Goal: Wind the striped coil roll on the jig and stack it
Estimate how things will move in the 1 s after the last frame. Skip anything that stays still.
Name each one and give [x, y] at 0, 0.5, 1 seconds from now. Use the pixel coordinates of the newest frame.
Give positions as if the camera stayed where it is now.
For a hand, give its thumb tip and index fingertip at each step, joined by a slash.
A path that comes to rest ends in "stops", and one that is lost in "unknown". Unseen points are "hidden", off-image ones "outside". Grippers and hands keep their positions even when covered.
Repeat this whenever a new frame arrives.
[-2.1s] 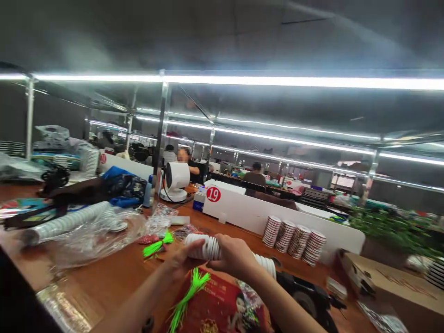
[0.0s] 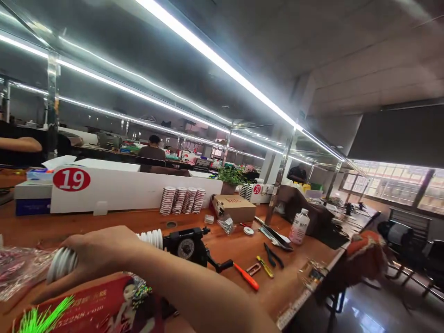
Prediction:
row of white spools: [104, 253] [103, 252] [114, 279]
right hand: [19, 316]/[60, 268] [21, 312]/[62, 269] outside/[44, 293]

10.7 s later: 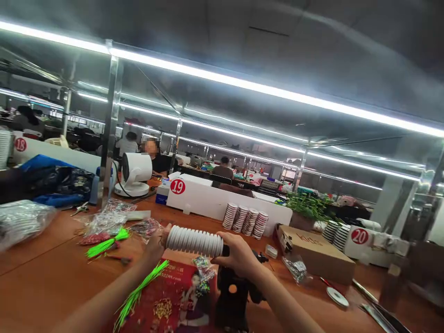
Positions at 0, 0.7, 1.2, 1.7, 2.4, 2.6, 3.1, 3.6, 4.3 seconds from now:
row of white spools: [195, 241] [199, 247] [200, 251] [194, 251] [195, 249] [196, 249] [194, 247] [191, 246] [188, 244]
small black locking knob: [165, 237] [169, 243] [169, 243] [171, 245] [171, 243] hidden hidden hidden hidden
left hand: [174, 224]/[175, 241] [217, 252]/[217, 241] [216, 263]/[216, 246] [166, 271]/[177, 245] [169, 258]/[176, 241] [171, 266]/[175, 243] [172, 258]/[176, 242] [174, 255]/[179, 236] [175, 255]/[178, 236]
right hand: [214, 264]/[215, 238] [214, 269]/[213, 250] [214, 271]/[212, 258] [190, 271]/[191, 243] [187, 267]/[193, 249] [182, 272]/[188, 243] [179, 261]/[188, 246] [165, 260]/[182, 242] [171, 266]/[181, 241]

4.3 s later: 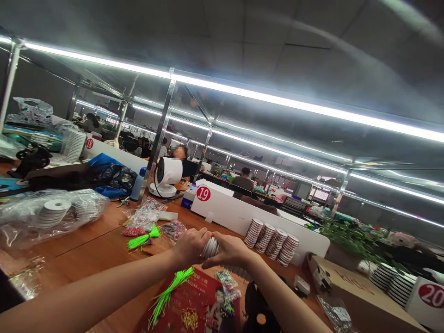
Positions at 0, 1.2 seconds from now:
row of white spools: [219, 251] [231, 253]
left hand: [206, 259]/[209, 240] [240, 267]/[241, 246]

